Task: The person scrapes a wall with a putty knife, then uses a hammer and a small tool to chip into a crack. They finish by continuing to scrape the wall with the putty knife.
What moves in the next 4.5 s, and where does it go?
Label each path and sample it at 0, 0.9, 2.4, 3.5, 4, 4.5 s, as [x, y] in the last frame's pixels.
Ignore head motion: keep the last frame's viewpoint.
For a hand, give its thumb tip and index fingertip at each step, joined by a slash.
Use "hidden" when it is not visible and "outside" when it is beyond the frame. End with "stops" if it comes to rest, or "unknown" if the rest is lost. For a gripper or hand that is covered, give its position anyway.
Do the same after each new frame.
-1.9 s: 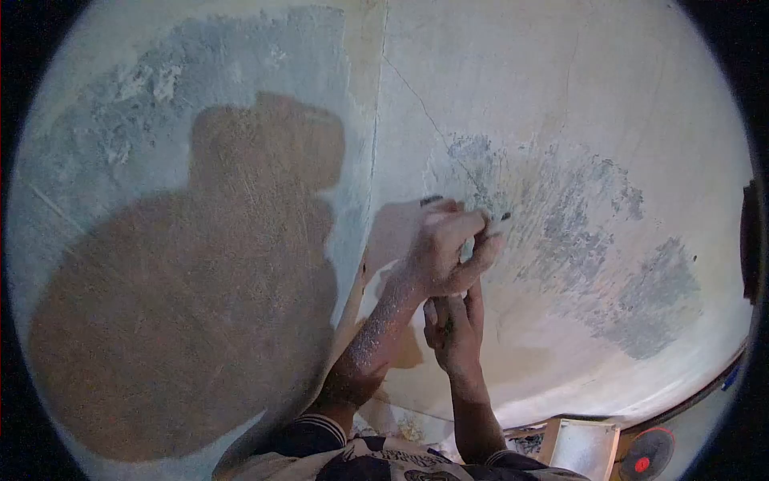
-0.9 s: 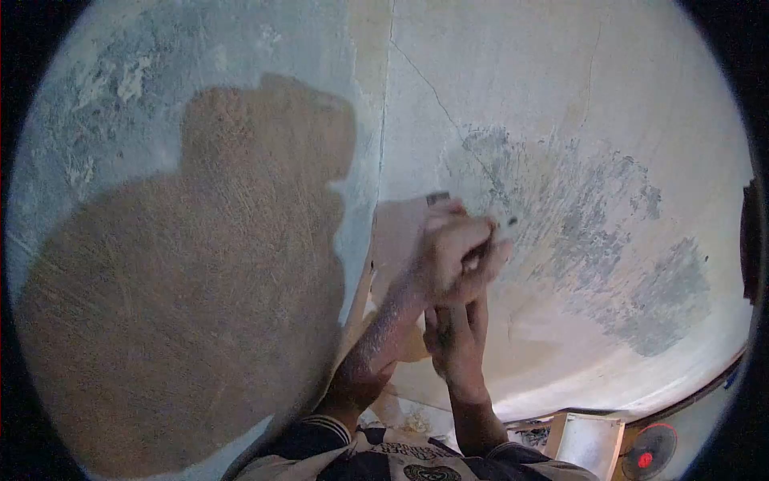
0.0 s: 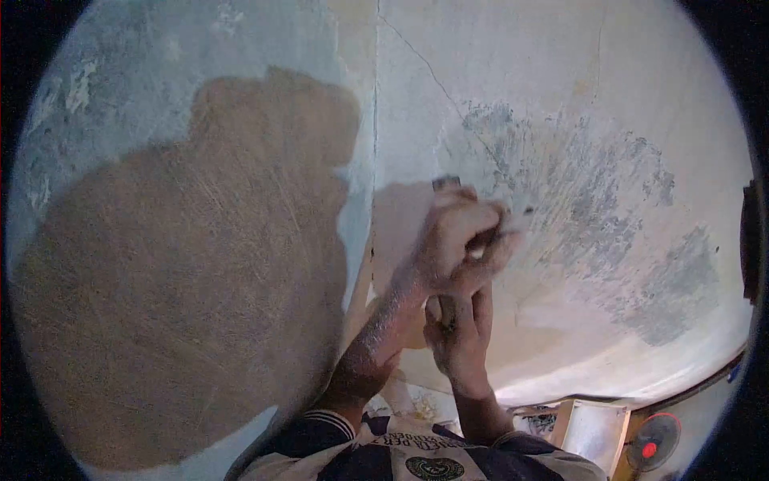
metal putty knife with green handle: [447, 253] [452, 243] [459, 287] [450, 277] [445, 287] [442, 279]
hand-rolled cigarette: [515, 220] [524, 205] [489, 279] [512, 251] [502, 267] [501, 254]
left hand: [515, 235]/[480, 241] [523, 228]/[497, 228] [493, 290]/[473, 292] [504, 275]/[489, 273] [501, 276]/[489, 277] [499, 270]/[476, 270]
right hand: [453, 282]/[461, 255] [471, 272]/[465, 254] [454, 323]/[470, 292] [458, 303]/[438, 317] [451, 314]/[437, 328] [442, 310]/[432, 326]

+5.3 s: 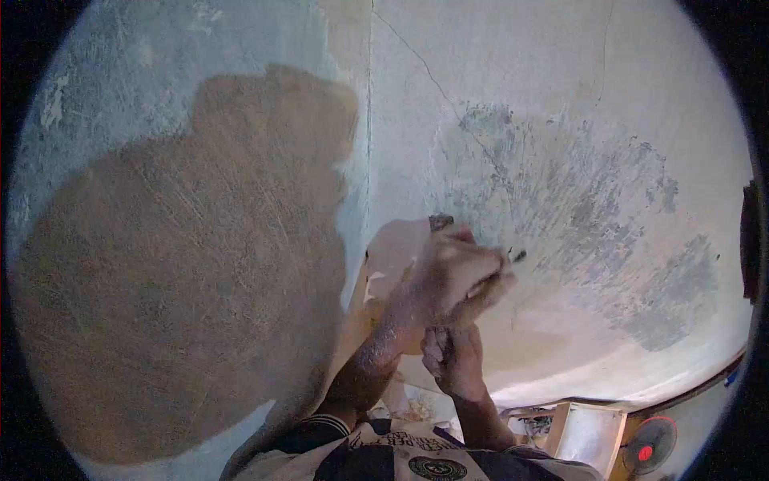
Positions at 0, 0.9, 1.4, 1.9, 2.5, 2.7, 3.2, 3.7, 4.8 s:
metal putty knife with green handle: [443, 284] [451, 277] [451, 287] [445, 284] [437, 279] [453, 283] [441, 279] [442, 265] [462, 308]
hand-rolled cigarette: [509, 262] [516, 256] [509, 264] [508, 267] [497, 263] [489, 268] [501, 256] [510, 241] [480, 299]
left hand: [505, 284]/[480, 286] [512, 274]/[489, 272] [505, 284]/[481, 287] [501, 285]/[485, 284] [491, 278]/[461, 283] [483, 293]/[469, 280] [498, 271]/[484, 266] [504, 261]/[487, 259] [489, 301]/[472, 297]
right hand: [444, 320]/[430, 323] [464, 302]/[445, 318] [462, 305]/[441, 321] [457, 308]/[438, 324] [436, 315]/[429, 311] [442, 324]/[447, 299] [433, 319]/[439, 294] [431, 314]/[441, 285] [461, 334]/[461, 309]

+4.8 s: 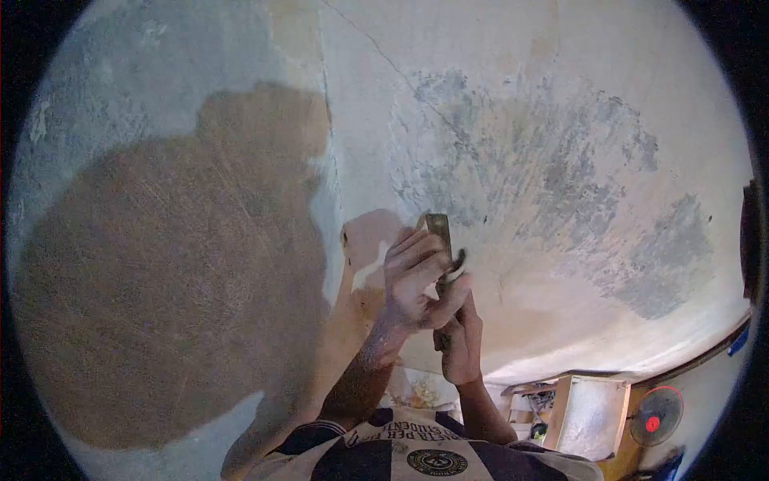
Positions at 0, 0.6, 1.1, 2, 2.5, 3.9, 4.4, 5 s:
metal putty knife with green handle: [441, 281] [458, 285] [468, 301] [455, 295] [453, 296] [463, 288] [490, 285] [509, 292]
hand-rolled cigarette: [455, 269] [475, 283] [511, 296] [505, 298] [503, 297] [510, 287] [494, 248] [438, 319]
left hand: [465, 271]/[447, 268] [478, 290]/[473, 284] [511, 307]/[498, 303] [502, 307]/[493, 303] [501, 305]/[486, 302] [508, 299]/[490, 297] [495, 264]/[486, 265] [446, 331]/[432, 285]
right hand: [443, 309]/[443, 284] [458, 324]/[464, 299] [478, 321]/[461, 326] [452, 323]/[444, 319] [454, 321]/[442, 322] [475, 314]/[468, 304] [506, 327]/[508, 303] [554, 362]/[560, 338]

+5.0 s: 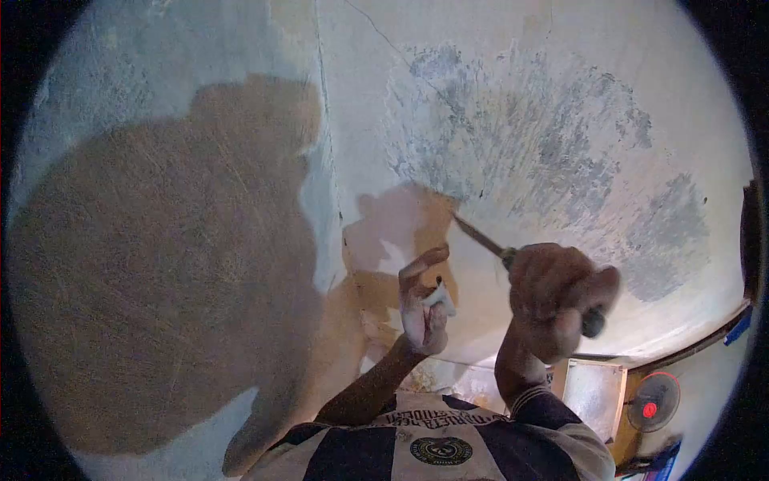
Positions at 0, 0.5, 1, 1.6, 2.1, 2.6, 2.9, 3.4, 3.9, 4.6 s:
metal putty knife with green handle: [509, 257] [459, 237] [494, 260] [470, 260] [461, 254] [448, 240] [437, 239] [461, 241] [487, 274] [466, 235]
hand-rolled cigarette: [436, 295] [438, 294] [445, 296] [432, 288] [432, 285] [432, 286] [434, 290] [433, 288] [438, 303] [430, 277]
left hand: [445, 306]/[429, 260] [438, 299]/[437, 260] [442, 301]/[447, 265] [434, 296]/[430, 258] [433, 294]/[433, 259] [437, 297]/[441, 294] [434, 298]/[438, 267] [435, 295]/[444, 267] [437, 291]/[447, 278] [440, 292]/[442, 261]
right hand: [558, 326]/[562, 305] [466, 265]/[467, 264] [503, 272]/[499, 277] [478, 240]/[463, 243] [457, 255]/[466, 264] [470, 263]/[463, 282] [449, 229]/[445, 251] [464, 242]/[470, 261] [500, 306]/[496, 309] [474, 241]/[477, 249]

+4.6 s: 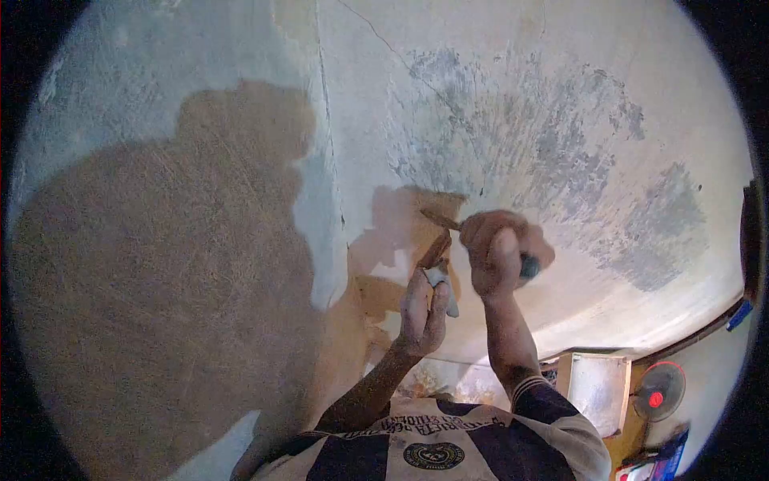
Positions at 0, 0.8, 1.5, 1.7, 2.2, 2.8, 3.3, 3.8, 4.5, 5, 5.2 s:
metal putty knife with green handle: [469, 232] [459, 220] [467, 236] [447, 228] [458, 233] [459, 243] [473, 234] [489, 252] [484, 241] [512, 249] [539, 269]
hand-rolled cigarette: [434, 275] [442, 277] [450, 274] [448, 283] [448, 280] [452, 291] [449, 296] [449, 286] [451, 291] [460, 289] [464, 290]
left hand: [445, 290]/[445, 260] [452, 290]/[436, 251] [451, 284]/[441, 241] [452, 291]/[449, 256] [457, 288]/[454, 254] [452, 285]/[436, 243] [451, 285]/[445, 243] [456, 288]/[443, 236] [462, 294]/[455, 247] [471, 290]/[470, 255] [476, 282]/[465, 239]
right hand: [477, 237]/[480, 245] [466, 222]/[467, 232] [456, 224]/[459, 228] [440, 224]/[447, 230] [456, 228]/[465, 241] [463, 238]/[467, 258] [477, 288]/[485, 274] [481, 265]/[492, 279] [479, 259]/[491, 279] [543, 286]/[522, 285] [558, 281]/[541, 302]

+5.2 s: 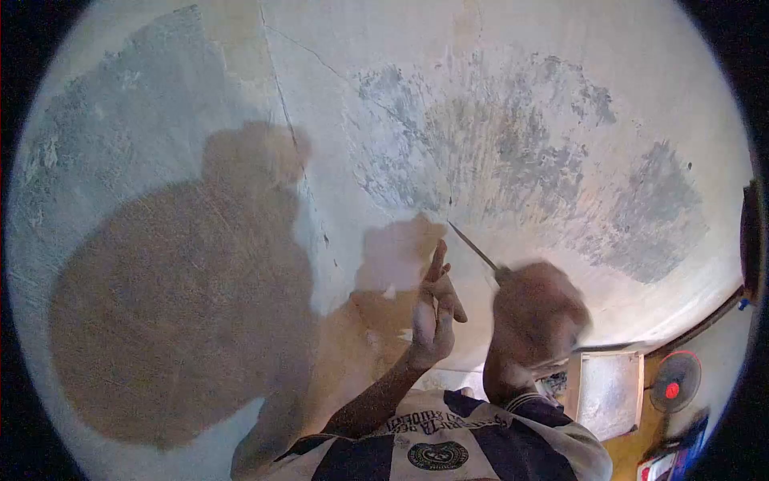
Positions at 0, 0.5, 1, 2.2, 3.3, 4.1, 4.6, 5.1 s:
metal putty knife with green handle: [502, 274] [489, 269] [541, 286] [591, 382] [674, 299] [668, 307] [649, 302] [633, 290]
hand-rolled cigarette: [440, 299] [452, 310] hidden hidden [628, 317] [617, 314] [614, 311] [618, 307]
left hand: [449, 291]/[440, 249] [460, 297]/[459, 273] [497, 309]/[500, 291] [537, 389]/[540, 370] [638, 323]/[628, 316] [628, 318]/[618, 305] [624, 317]/[615, 307] [627, 316]/[617, 300]
right hand: [522, 285]/[510, 307] [507, 275]/[500, 287] [560, 332]/[541, 325] [597, 419]/[577, 414] [684, 306]/[670, 316] [672, 319]/[666, 325] [645, 321]/[651, 324] [632, 307]/[629, 308]

